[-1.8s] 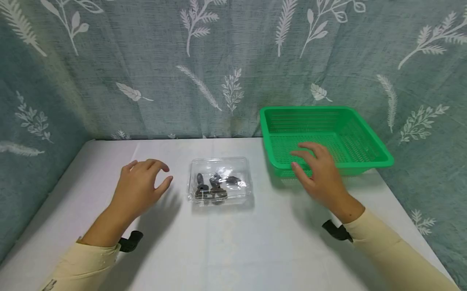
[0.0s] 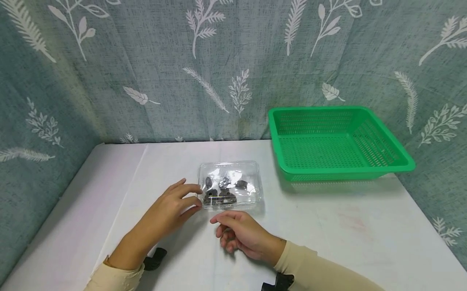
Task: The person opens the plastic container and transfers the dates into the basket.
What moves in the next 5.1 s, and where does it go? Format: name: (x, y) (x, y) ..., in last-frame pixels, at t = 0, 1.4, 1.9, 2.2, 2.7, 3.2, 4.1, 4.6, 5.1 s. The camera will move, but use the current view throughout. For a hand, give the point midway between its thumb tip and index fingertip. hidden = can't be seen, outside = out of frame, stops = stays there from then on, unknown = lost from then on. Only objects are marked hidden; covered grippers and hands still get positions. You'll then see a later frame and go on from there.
left hand: (194, 208) (200, 204) (193, 179) (194, 158) (196, 149) (200, 165) (200, 172) (201, 179) (200, 179)
right hand: (207, 220) (216, 210) (214, 212) (214, 212) (213, 215) (211, 217) (207, 224) (227, 193) (222, 191)

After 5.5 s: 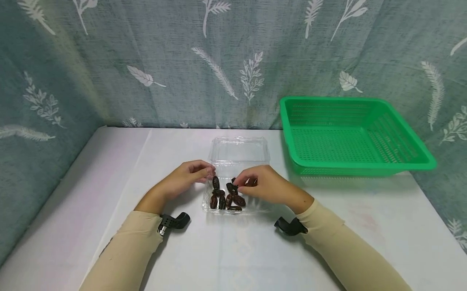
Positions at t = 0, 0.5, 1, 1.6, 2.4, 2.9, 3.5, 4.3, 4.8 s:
dark brown date: (239, 200) (239, 200) (239, 199) (241, 196) (293, 132) (309, 141) (302, 154) (299, 160) hidden
right hand: (231, 187) (231, 199) (232, 201) (232, 198) (284, 133) (301, 142) (293, 151) (288, 154) (281, 145)

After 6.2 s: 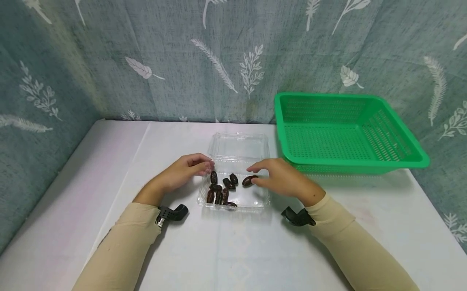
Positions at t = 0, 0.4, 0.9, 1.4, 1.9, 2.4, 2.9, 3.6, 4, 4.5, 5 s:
dark brown date: (250, 181) (249, 180) (250, 182) (250, 183) (251, 175) (259, 161) (287, 130) (294, 146) (300, 154) (294, 154) (294, 154)
right hand: (243, 175) (244, 177) (245, 182) (245, 183) (247, 176) (255, 162) (282, 131) (288, 146) (289, 149) (285, 138) (261, 147)

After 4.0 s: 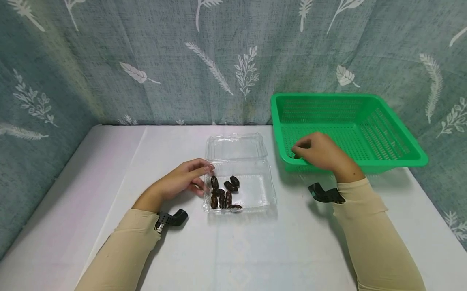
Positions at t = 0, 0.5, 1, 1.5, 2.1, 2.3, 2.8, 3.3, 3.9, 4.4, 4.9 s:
dark brown date: (234, 181) (234, 181) (234, 181) (234, 181) (234, 181) (233, 181) (234, 182) (236, 183) (233, 175) (255, 144) (286, 128)
right hand: (285, 150) (281, 139) (256, 149) (233, 168) (224, 180) (224, 181) (227, 181) (228, 185) (227, 176) (249, 146) (278, 129)

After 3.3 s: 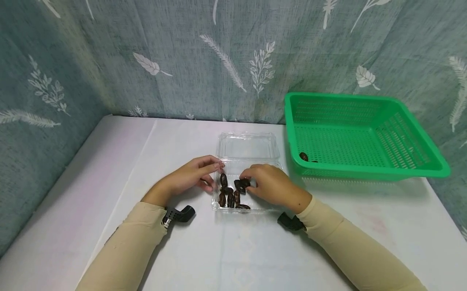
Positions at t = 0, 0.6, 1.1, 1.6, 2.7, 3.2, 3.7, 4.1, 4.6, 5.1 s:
dark brown date: (245, 183) (244, 174) (269, 145) (300, 129) (309, 157) hidden hidden hidden hidden hidden
right hand: (237, 184) (237, 175) (262, 146) (293, 130) (295, 151) (288, 137) (265, 149) (241, 166) (231, 177) (231, 182)

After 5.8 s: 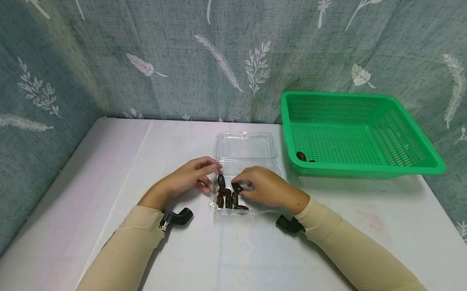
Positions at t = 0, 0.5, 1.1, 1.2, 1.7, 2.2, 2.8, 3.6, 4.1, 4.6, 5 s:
dark brown date: (237, 188) (238, 189) (237, 185) (237, 183) (245, 165) (271, 139) (298, 129) (305, 154) hidden hidden hidden
right hand: (230, 188) (230, 191) (231, 185) (231, 184) (239, 165) (267, 141) (291, 129) (293, 152) (293, 140) (267, 143) (247, 163)

